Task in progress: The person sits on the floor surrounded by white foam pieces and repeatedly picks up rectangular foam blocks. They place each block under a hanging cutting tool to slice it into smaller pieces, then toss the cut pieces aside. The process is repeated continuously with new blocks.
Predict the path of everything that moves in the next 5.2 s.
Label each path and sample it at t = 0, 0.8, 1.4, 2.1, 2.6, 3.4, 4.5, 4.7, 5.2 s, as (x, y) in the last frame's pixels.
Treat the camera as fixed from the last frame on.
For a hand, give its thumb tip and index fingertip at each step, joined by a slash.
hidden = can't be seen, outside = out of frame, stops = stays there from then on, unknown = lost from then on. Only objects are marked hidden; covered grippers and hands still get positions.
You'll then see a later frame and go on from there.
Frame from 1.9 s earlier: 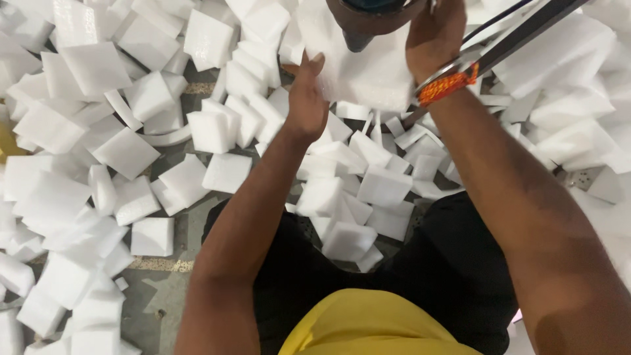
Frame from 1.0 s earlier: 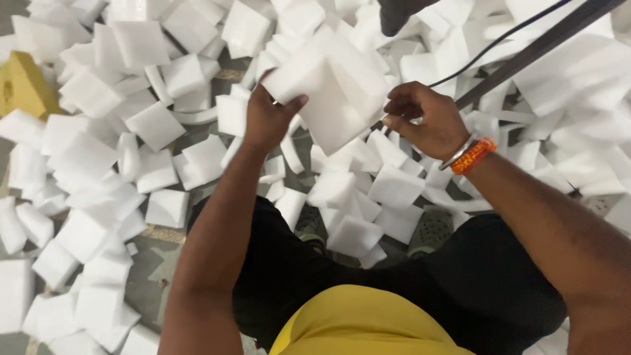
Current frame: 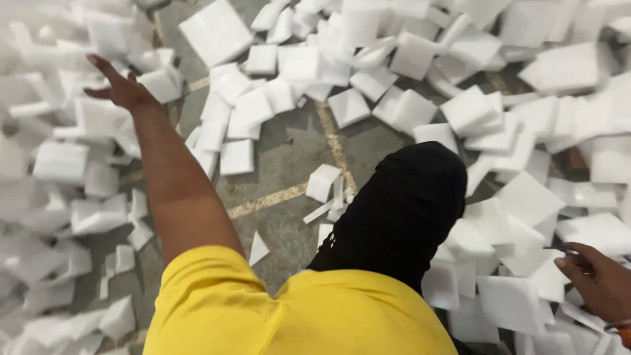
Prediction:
white foam square: (411, 111) (411, 111) (411, 111) (509, 185) (453, 282) (465, 251) (494, 254) (497, 245) (494, 244)
L-shaped white foam piece: hidden hidden hidden hidden outside outside (583, 290) (552, 272) (511, 314)
left hand: (172, 91)/(149, 72) (378, 173)/(378, 149) (407, 146)/(407, 107) (485, 166)/(501, 134) (454, 267)/(467, 272) (447, 245)/(474, 246) (453, 245)/(493, 246) (457, 243)/(499, 242) (454, 237)/(494, 237)
right hand: (558, 261)/(572, 249) (550, 282)/(569, 271) outside/(580, 354) outside outside outside (593, 325)/outside (557, 310)/(570, 288) outside/(567, 329)

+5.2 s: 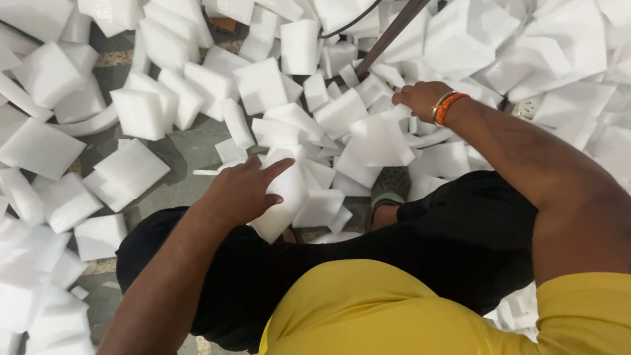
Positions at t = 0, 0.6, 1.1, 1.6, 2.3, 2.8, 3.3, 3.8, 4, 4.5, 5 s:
white foam square: (278, 195) (277, 150) (271, 126) (283, 147) (290, 138) (286, 115) (262, 94) (270, 112) (270, 111) outside (255, 65)
L-shaped white foam piece: hidden (364, 93) (323, 155) (314, 124) (325, 114) (352, 152) (330, 82) (326, 80) (336, 69) outside (323, 28)
left hand: (278, 200)/(288, 159) (269, 156)/(283, 125) (278, 127)/(280, 119) (258, 116)/(287, 121) (293, 161)/(293, 143) (251, 116)/(262, 88) (280, 119)/(246, 97) (310, 159)/(251, 75) (294, 139)/(279, 97) outside (238, 57)/(257, 49)
right hand: (419, 113)/(395, 102) (376, 124)/(380, 96) (368, 191)/(324, 112) (335, 155)/(326, 91) (355, 129)/(337, 108) (345, 127)/(328, 91) (349, 97)/(351, 50) (348, 82)/(345, 41) (356, 59)/(345, 33) outside (338, 10)/outside

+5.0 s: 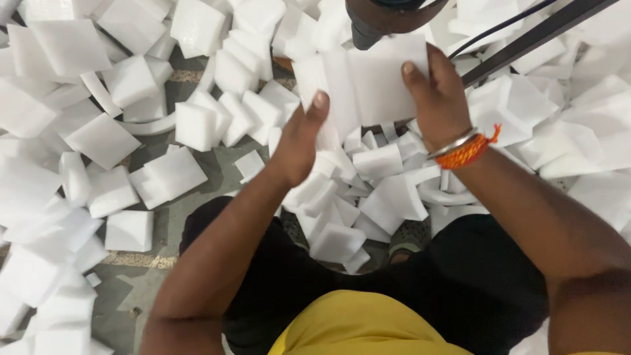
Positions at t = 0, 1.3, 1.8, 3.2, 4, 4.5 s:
white foam square: (325, 99) (353, 156) (350, 150) hidden hidden hidden
L-shaped white foam piece: (388, 79) (374, 122) (376, 160) (360, 147) (407, 152) (472, 155)
left hand: (320, 91)/(327, 85) (353, 184)/(317, 111) (352, 197)/(358, 178) (354, 266)/(354, 264) (325, 203)/(302, 186) (284, 153)/(282, 133)
right hand: (406, 67)/(405, 48) (372, 134)/(381, 96) (383, 150)/(370, 126) (385, 163)/(378, 123) (421, 162)/(417, 126) (485, 170)/(488, 131)

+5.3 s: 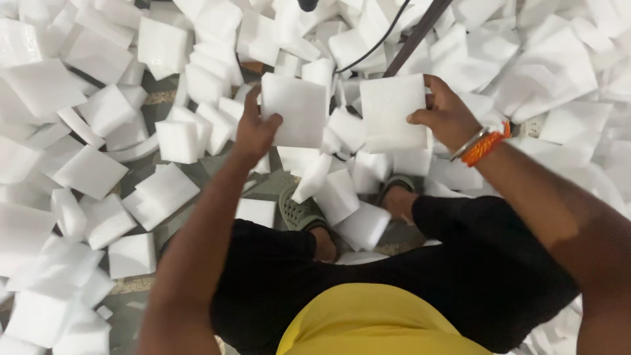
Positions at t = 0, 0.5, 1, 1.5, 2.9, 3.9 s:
L-shaped white foam piece: (394, 113) (356, 130) (368, 127) (358, 141) (346, 128) (317, 36)
white foam square: (294, 111) (306, 141) (281, 132) (312, 147) (304, 128) (274, 40)
left hand: (278, 118)/(263, 85) (287, 141)/(287, 119) (281, 141)/(262, 133) (317, 156)/(304, 129) (327, 144)/(290, 97) (236, 13)/outside
right hand: (407, 117)/(412, 78) (377, 135)/(378, 78) (383, 138)/(405, 88) (368, 148)/(383, 104) (373, 115)/(379, 85) outside

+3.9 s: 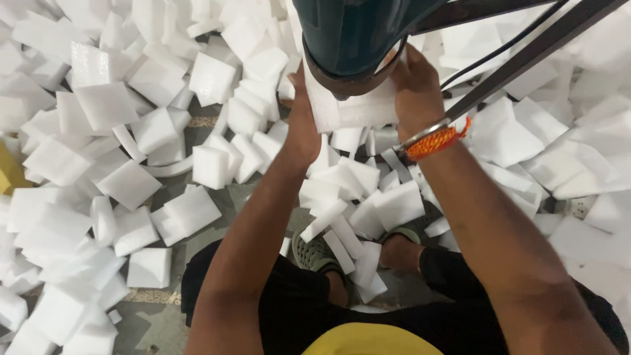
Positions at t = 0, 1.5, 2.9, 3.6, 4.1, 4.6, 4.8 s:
L-shaped white foam piece: (363, 99) (370, 159) (355, 152) (335, 155) (332, 120) (332, 84) (330, 89)
white foam square: (321, 99) (331, 164) (319, 157) (295, 165) (301, 143) (297, 96) (300, 103)
left hand: (291, 75)/(317, 48) (333, 171)/(318, 138) (313, 161)/(307, 131) (290, 170)/(311, 164) (274, 138)/(318, 136) (255, 71)/(316, 74) (265, 85)/(316, 88)
right hand: (388, 55)/(382, 41) (388, 145)/(388, 124) (369, 144)/(377, 117) (385, 143)/(378, 129) (368, 138)/(371, 104) (370, 68)/(374, 35) (355, 93)/(362, 60)

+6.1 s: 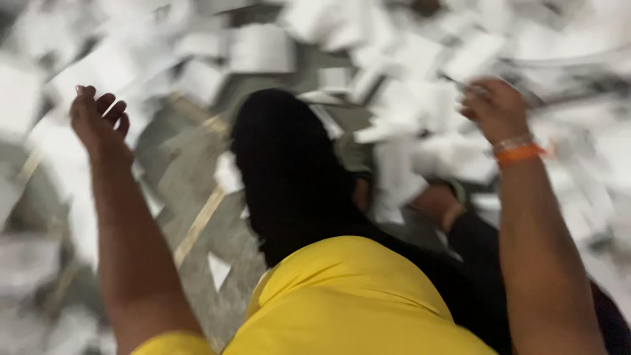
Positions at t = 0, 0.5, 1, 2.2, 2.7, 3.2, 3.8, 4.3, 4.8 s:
white foam square: hidden (390, 99) (415, 117) (429, 157) (428, 145) (413, 99) (437, 96) (423, 86) (446, 110)
L-shaped white foam piece: hidden hidden hidden (611, 165) (630, 195) (543, 164) (494, 116) (523, 126) (505, 131)
left hand: (79, 89)/(93, 90) (388, 140)/(390, 104) (402, 117)/(395, 88) (427, 159)/(428, 126) (422, 148)/(417, 115) (410, 103)/(395, 69) (451, 106)/(453, 58) (433, 88)/(407, 61) (451, 110)/(449, 67)
right hand: (471, 96)/(471, 87) (484, 140)/(496, 129) (439, 139)/(447, 129) (578, 184)/(605, 195) (605, 197)/outside (554, 175)/(597, 160) (509, 127)/(573, 89) (540, 132)/(589, 114) (519, 135)/(568, 110)

